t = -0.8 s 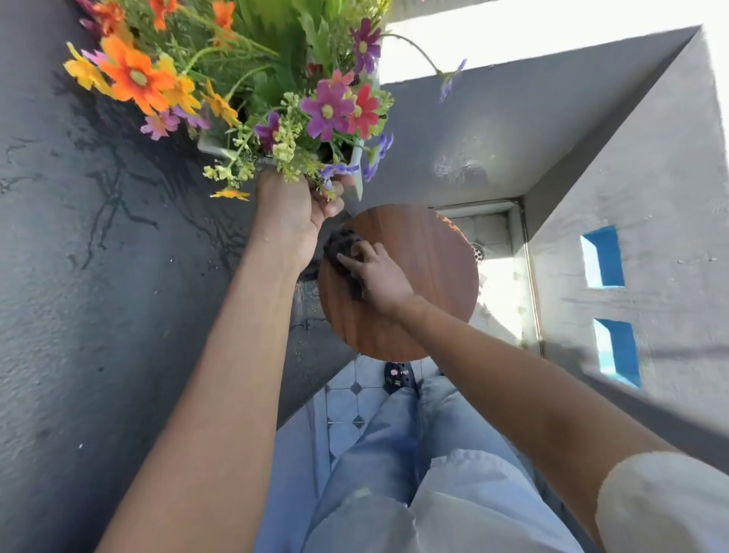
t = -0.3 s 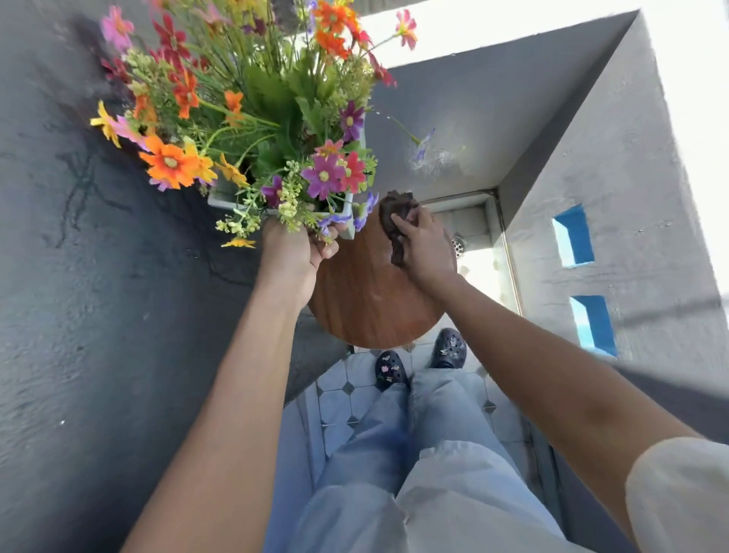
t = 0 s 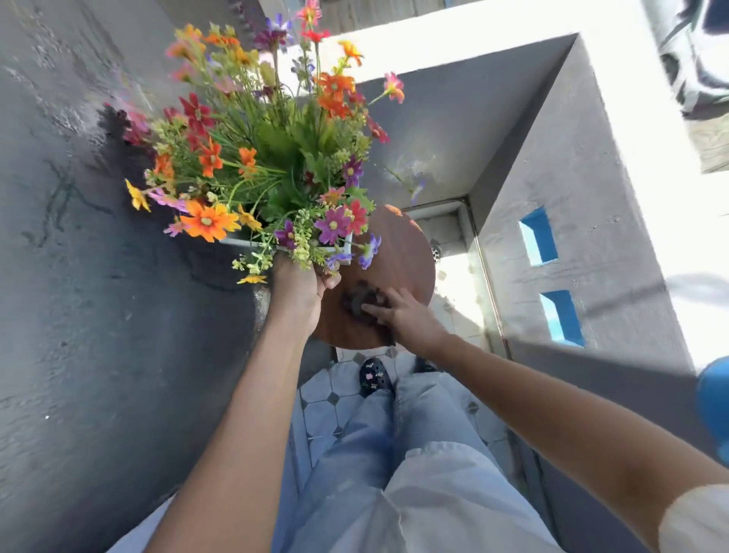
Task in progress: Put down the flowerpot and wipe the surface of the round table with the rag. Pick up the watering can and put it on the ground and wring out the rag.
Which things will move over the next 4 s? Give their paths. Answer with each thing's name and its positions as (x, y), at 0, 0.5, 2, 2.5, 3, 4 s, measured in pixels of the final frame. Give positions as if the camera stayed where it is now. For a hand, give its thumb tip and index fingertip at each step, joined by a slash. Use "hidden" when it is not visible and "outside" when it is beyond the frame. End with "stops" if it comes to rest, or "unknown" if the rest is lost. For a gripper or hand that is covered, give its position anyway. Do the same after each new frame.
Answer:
white flowerpot with colorful flowers: (279, 180) (335, 244) (452, 365) (452, 365) (452, 365) hidden
dark brown rag: (364, 303) (413, 322) outside outside outside (483, 328)
blue watering can: (718, 401) (718, 401) outside outside (613, 361) (447, 300)
left hand: (307, 255)/(323, 244) (355, 308)/(367, 289) outside outside (689, 360)/(695, 376) (453, 301)/(447, 307)
right hand: (387, 320)/(364, 302) (425, 335)/(411, 319) outside outside outside (484, 329)/(483, 332)

